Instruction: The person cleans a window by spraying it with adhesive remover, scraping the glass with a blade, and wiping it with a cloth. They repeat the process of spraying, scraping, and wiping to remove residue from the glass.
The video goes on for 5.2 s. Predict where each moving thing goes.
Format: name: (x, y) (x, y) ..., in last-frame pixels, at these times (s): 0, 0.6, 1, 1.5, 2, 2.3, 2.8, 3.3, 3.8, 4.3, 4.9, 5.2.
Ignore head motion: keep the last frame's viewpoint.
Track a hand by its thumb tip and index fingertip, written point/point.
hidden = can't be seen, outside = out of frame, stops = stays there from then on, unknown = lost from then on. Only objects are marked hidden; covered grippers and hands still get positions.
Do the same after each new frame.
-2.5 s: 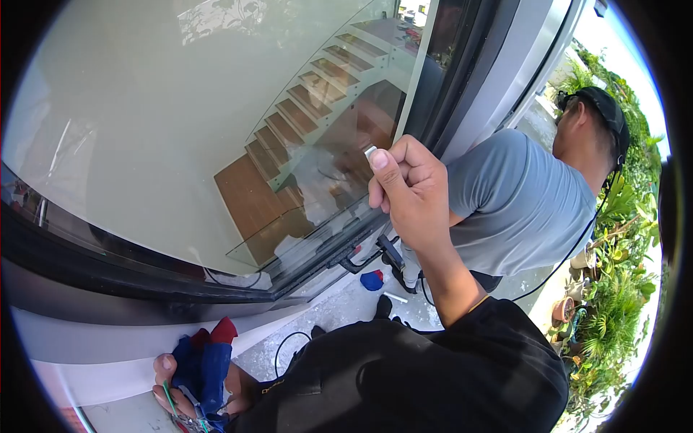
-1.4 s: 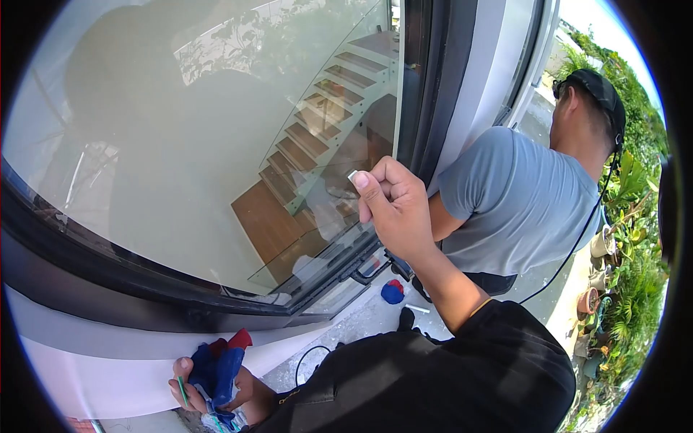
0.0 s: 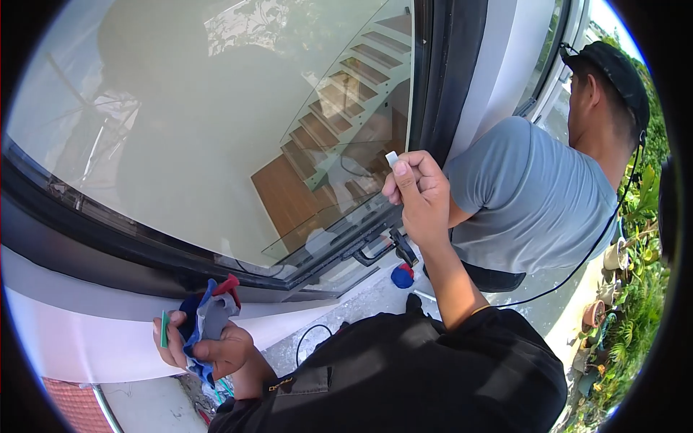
small metal scraper blade: (392, 159) (426, 200) (400, 161) (373, 137) (377, 136) (378, 139) (377, 141) (378, 141) (378, 140) (378, 139) (376, 139) (369, 129)
blue, grey and red cloth bundle with green card: (206, 323) (355, 206) (309, 277) (188, 328) (186, 329) (186, 328) (189, 329) stops
left hand: (198, 352)/(168, 323) (401, 200)/(404, 187) (317, 275)/(318, 270) (182, 336)/(178, 333) (187, 333)/(176, 341) (176, 329)/(173, 340) (179, 334)/(177, 342) stops
right hand: (399, 165)/(392, 171) (432, 203)/(428, 208) (410, 167)/(404, 170) (379, 143)/(379, 154) (382, 141)/(383, 155) (382, 143)/(383, 156) (383, 138)/(383, 151) (385, 139)/(385, 153) (384, 139)/(384, 154) (385, 136)/(384, 153) (382, 138)/(382, 153) (377, 133)/(379, 152)

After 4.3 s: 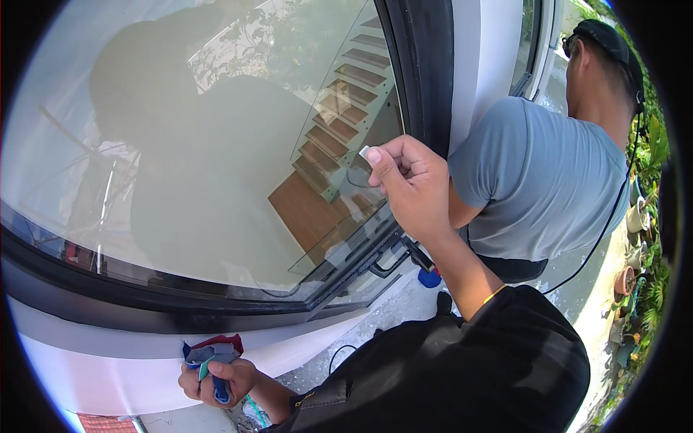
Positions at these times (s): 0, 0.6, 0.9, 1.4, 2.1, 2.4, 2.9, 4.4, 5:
small metal scraper blade: (365, 153) (362, 153) (352, 144) (380, 177) (378, 174) (368, 166) (367, 294) (389, 269) (356, 250)
blue, grey and red cloth bundle with green card: (212, 362) (212, 361) (212, 362) (216, 358) (218, 354) (217, 355) (290, 347) (128, 352) (326, 295)
left hand: (206, 365)/(205, 371) (208, 364)/(205, 371) (207, 364)/(205, 371) (211, 362)/(212, 369) (211, 356)/(208, 366) (212, 357)/(209, 365) (292, 339)/(258, 338) (144, 313)/(126, 325) (337, 312)/(328, 312)
right hand: (371, 149)/(373, 165) (367, 151)/(372, 166) (360, 148)/(367, 166) (384, 174)/(384, 183) (383, 180)/(386, 188) (369, 167)/(374, 177) (370, 296)/(373, 293) (395, 271)/(395, 275) (361, 260)/(361, 247)

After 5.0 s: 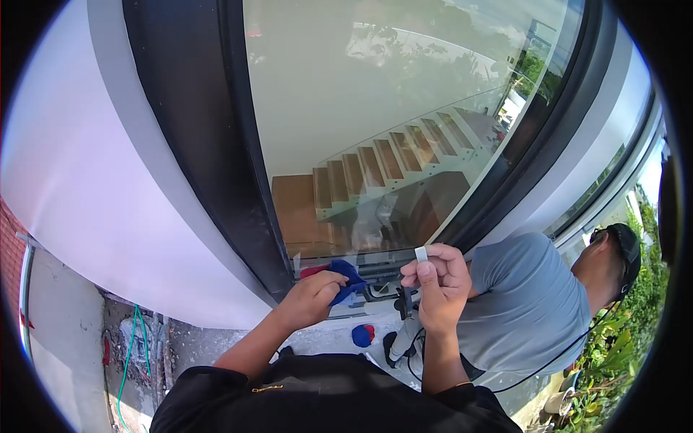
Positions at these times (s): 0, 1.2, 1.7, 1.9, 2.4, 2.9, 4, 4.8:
small metal scraper blade: (421, 254) (376, 175) (379, 173) (374, 177) (374, 173) (378, 175) (412, 160) (400, 159)
blue, grey and red cloth bundle with green card: (339, 278) (230, 290) (228, 288) (226, 287) (224, 284) (227, 286) stops
left hand: (336, 298)/(332, 293) (200, 299)/(197, 285) (199, 297)/(194, 289) (196, 298)/(191, 288) (202, 294)/(189, 286) (213, 301)/(192, 292) (218, 299)/(194, 290) (215, 299)/(199, 292)
right hand: (421, 262)/(423, 254) (379, 178)/(386, 189) (380, 176)/(389, 189) (376, 176)/(385, 188) (375, 174)/(384, 185) (378, 171)/(390, 183) (419, 161)/(425, 161) (398, 159)/(406, 165)

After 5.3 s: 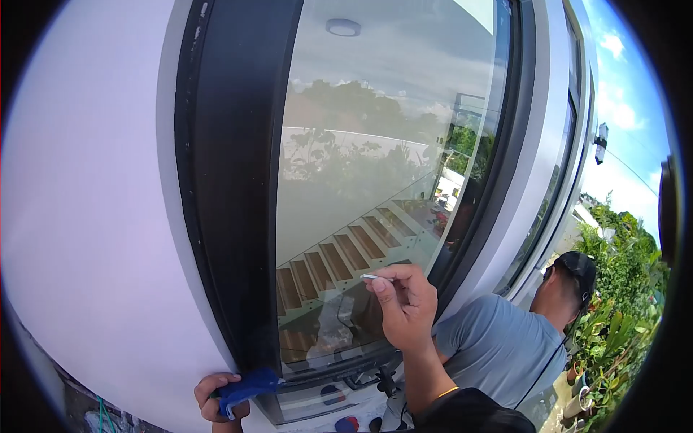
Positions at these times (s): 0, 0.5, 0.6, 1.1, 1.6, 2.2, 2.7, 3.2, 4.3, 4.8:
small metal scraper blade: (370, 277) (393, 330) (389, 339) (384, 347) (387, 340) (463, 133) (428, 97) hidden hidden hidden
blue, grey and red cloth bundle with green card: (245, 390) (221, 334) hidden (410, 171) (431, 6) (299, 342) (243, 343) (299, 390) (400, 397) (414, 372)
white adhesive remover spray bottle with black trigger: (388, 390) (388, 390) (388, 390) (388, 390) (388, 390) (388, 390) (388, 390) (388, 390) (414, 393) (436, 347)
left hand: (239, 395)/(219, 397) (185, 325)/(142, 361) unknown
right hand: (376, 281)/(378, 279) (401, 328)/(398, 329) (397, 337)/(394, 338) (390, 343)/(388, 346) (394, 337)/(392, 336) (474, 138)/(472, 133) (451, 88)/(453, 85) (477, 194)/(470, 194) (422, 398)/(418, 399) (428, 387)/(447, 378)

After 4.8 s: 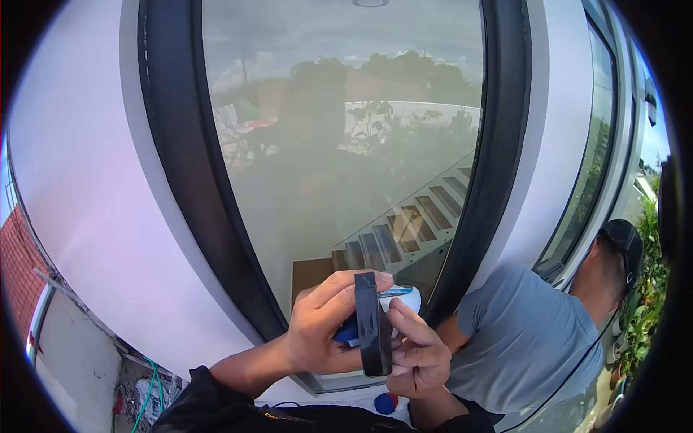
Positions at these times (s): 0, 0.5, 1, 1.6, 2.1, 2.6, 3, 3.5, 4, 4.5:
small metal scraper blade: hidden (403, 350) (423, 355) hidden hidden hidden hidden hidden hidden (369, 319)
blue, grey and red cloth bundle with green card: (348, 332) (263, 240) (276, 204) (309, 304) (299, 314) (314, 300) (321, 327) (304, 326) (296, 350) (246, 343)
white adhesive remover spray bottle with black trigger: (388, 312) (319, 222) (340, 193) (378, 295) (354, 304) (361, 301) (361, 309) (356, 307) (344, 322) (292, 330)
left hand: (392, 341)/(378, 296) (273, 169)/(278, 130) (281, 107)/(293, 86) (325, 212)/(331, 185) (336, 254)/(322, 217) (357, 246)/(337, 223) (353, 261)/(336, 232) (324, 247)/(302, 234) (312, 286)/(279, 251) (252, 312)/(248, 256)
right hand: (377, 359)/(393, 354) (413, 349)/(417, 347) (432, 353)/(432, 354) (435, 356)/(408, 314) (366, 369)/(372, 324) (381, 337)/(396, 329) (373, 334)/(388, 323) (369, 326)/(384, 315) (362, 323)/(378, 311) (361, 329)/(365, 311)

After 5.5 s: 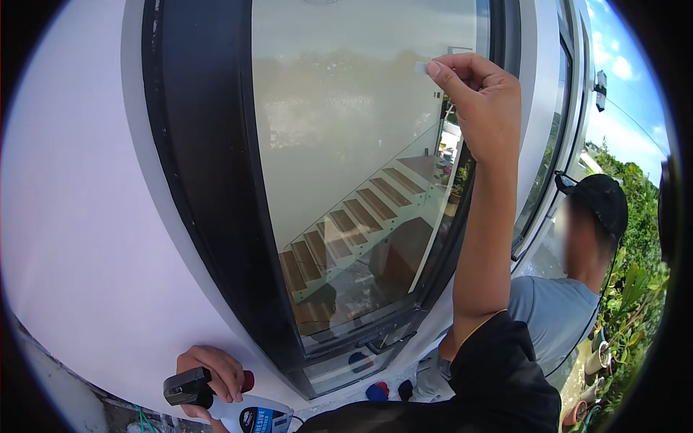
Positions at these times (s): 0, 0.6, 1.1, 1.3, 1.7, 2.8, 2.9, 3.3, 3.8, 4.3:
small metal scraper blade: (421, 68) (420, 47) (398, 67) (385, 80) (399, 71) (407, 30) (427, 14) (421, 16) (347, 309) (300, 359)
blue, grey and red cloth bundle with green card: (245, 381) (242, 378) (244, 373) (244, 371) (245, 373) (246, 378) (246, 378) (246, 384) (305, 389) (326, 398)
white adhesive remover spray bottle with black trigger: (244, 414) (242, 416) (247, 407) (247, 405) (248, 407) (251, 412) (251, 413) (252, 420) (286, 415) (315, 421)
left hand: (206, 416)/(225, 398) (200, 417)/(222, 398) (206, 412)/(225, 394) (208, 410)/(226, 392) (209, 411)/(227, 392) (206, 416)/(226, 397) (207, 417)/(226, 398) (210, 422)/(227, 402) (267, 422)/(300, 396) (281, 407)/(314, 395)
right hand: (423, 70)/(426, 74) (426, 49)/(427, 47) (413, 57)/(417, 56) (408, 62)/(413, 61) (422, 58)/(425, 57) (423, 27)/(429, 26) (427, 21)/(435, 21) (430, 12)/(440, 17) (361, 313)/(365, 300) (327, 378)/(315, 364)

